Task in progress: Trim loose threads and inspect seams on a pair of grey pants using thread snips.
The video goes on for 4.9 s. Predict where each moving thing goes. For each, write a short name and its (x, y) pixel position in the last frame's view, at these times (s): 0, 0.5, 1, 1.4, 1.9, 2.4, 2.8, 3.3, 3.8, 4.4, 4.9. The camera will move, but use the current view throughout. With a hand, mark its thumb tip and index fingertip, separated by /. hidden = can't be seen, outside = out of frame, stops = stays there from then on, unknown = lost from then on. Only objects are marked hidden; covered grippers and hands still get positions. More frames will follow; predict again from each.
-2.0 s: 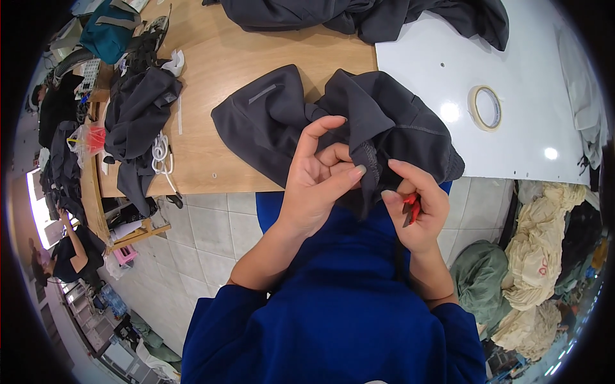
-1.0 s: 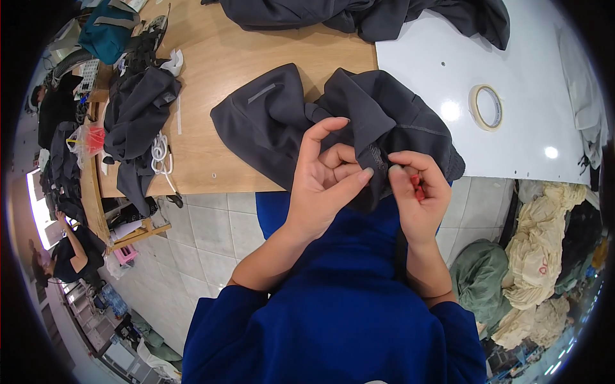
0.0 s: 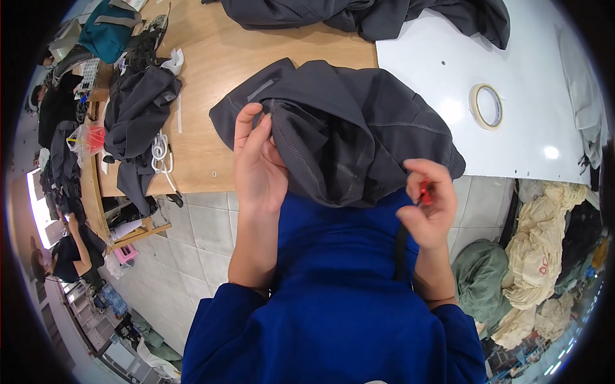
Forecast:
grey pants: (336, 130) (336, 129) (337, 130) (341, 125) (342, 122) (331, 128) (329, 128) (322, 126) (322, 127) (313, 136) (327, 146)
red thread snips: (425, 194) (389, 201) (429, 182) (458, 171) (484, 164) (458, 189) (438, 165) (423, 165) (421, 167) (416, 157) (440, 165)
left hand: (263, 122)/(258, 105) (222, 120)/(223, 104) (271, 144)/(244, 115) (238, 108)/(220, 89) (341, 139)/(346, 128) (402, 140)/(399, 128) (392, 163)/(396, 147) (387, 172)/(392, 157) (387, 175)/(391, 159) (383, 177)/(373, 167) (318, 174)/(332, 150)
right hand: (389, 211)/(406, 162) (379, 196)/(370, 174) (408, 174)/(405, 157) (447, 159)/(445, 149) (473, 154)/(468, 144) (446, 173)/(447, 159) (429, 168)/(438, 145) (420, 175)/(429, 152) (417, 179)/(427, 156) (413, 165)/(402, 145) (436, 176)/(432, 150)

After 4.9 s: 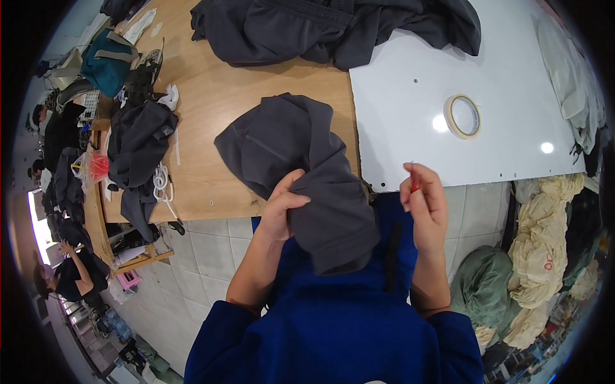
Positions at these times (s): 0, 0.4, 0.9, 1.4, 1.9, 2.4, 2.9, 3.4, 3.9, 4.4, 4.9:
grey pants: (309, 173) (313, 175) (312, 175) (309, 173) (301, 166) (295, 147) (303, 154) stops
red thread snips: (414, 180) (387, 202) (384, 196) (379, 196) (367, 190) (373, 192) (398, 199) (378, 194) (387, 189) (371, 192) (368, 192)
left hand: (302, 199)/(314, 176) (284, 194)/(295, 171) (272, 190)/(293, 157) (275, 191)/(295, 158) (265, 191)/(276, 158) (330, 185)/(327, 173) (334, 189)/(332, 180) (339, 193)/(335, 182) (336, 187)/(333, 177) (323, 179)/(328, 169) (325, 180)/(330, 170)
right hand: (411, 191)/(406, 167) (377, 213)/(379, 183) (382, 204)/(380, 177) (360, 188)/(361, 180) (339, 187)/(343, 172) (346, 188)/(350, 172) (388, 206)/(393, 185) (370, 199)/(379, 177) (376, 195)/(384, 173) (367, 203)/(373, 179) (362, 199)/(368, 179)

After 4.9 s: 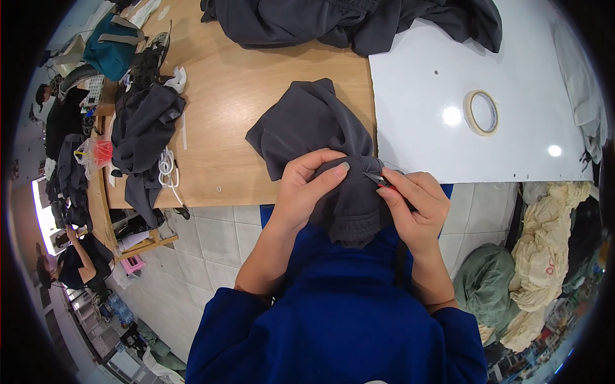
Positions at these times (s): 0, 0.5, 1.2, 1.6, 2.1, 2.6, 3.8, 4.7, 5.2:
red thread snips: (386, 184) (414, 180) (405, 202) (396, 191) (389, 189) (393, 191) stops
left hand: (342, 169)/(348, 159) (341, 175)/(347, 166) (354, 183)/(346, 169) (348, 173)/(344, 157) (355, 177)/(353, 163) (356, 180)/(353, 164) (356, 183)/(353, 166) unknown
right hand: (380, 192)/(387, 171) (389, 168)/(389, 161) (375, 187)/(380, 177) (386, 200)/(398, 167) (385, 198)/(390, 173) (388, 199)/(394, 174) (390, 198)/(396, 175) stops

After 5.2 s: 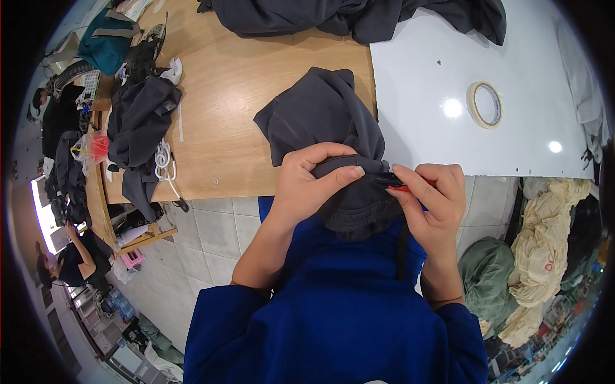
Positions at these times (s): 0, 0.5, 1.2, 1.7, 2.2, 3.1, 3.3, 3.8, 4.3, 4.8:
grey pants: hidden hidden (337, 142) (337, 138) (326, 123) (282, 98) (280, 94) (251, 93) (331, 110) (334, 113)
red thread snips: (395, 182) (396, 185) (433, 175) (425, 182) (408, 193) (449, 158) (446, 149) (444, 167) (414, 249) (419, 192)
right hand: (395, 192)/(399, 169) (394, 194)/(399, 169) (418, 180)/(421, 157) (394, 175)/(393, 173) (382, 188)/(383, 179) (440, 152)/(440, 134) (433, 147)/(428, 132) (430, 175)/(431, 149) (378, 211)/(388, 201) (397, 193)/(412, 169)

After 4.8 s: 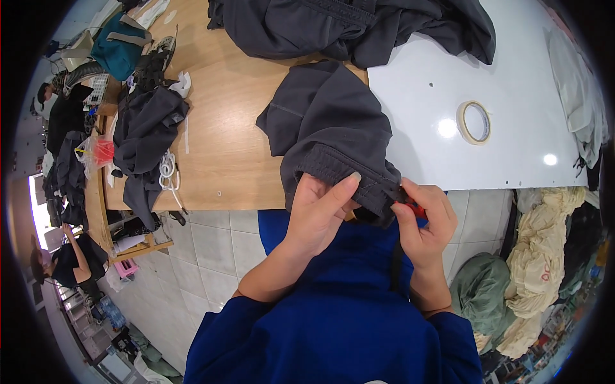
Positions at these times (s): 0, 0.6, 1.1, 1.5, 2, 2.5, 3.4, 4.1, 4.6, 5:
red thread snips: (411, 204) (403, 195) (407, 197) (407, 194) (410, 195) (409, 191) (409, 194) (415, 200) (400, 207) (408, 203)
left hand: (346, 176)/(353, 152) (355, 183)/(360, 159) (349, 179)/(357, 156) (352, 179)/(359, 156) stops

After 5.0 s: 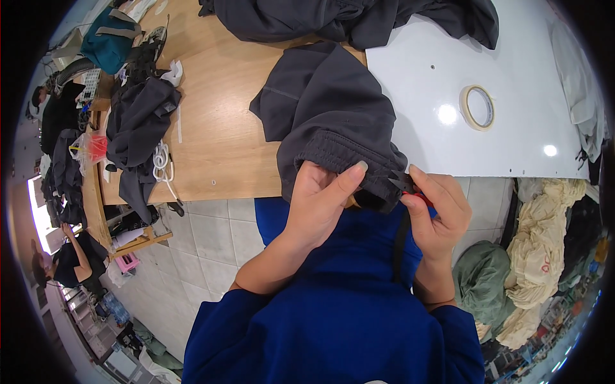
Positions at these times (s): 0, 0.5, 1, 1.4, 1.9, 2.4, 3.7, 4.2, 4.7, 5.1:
red thread snips: (410, 189) (408, 185) (402, 195) (409, 203) (469, 189) (437, 219) (402, 174) (406, 172) (403, 172) (418, 182)
right hand: (395, 200)/(413, 171) (394, 193)/(412, 169) (385, 206)/(404, 177) (377, 196)/(391, 162) (446, 168)/(435, 170) (403, 205)/(405, 202) (398, 178)/(410, 161) (395, 182)/(412, 160) (393, 182)/(411, 163) (402, 186)/(416, 165)

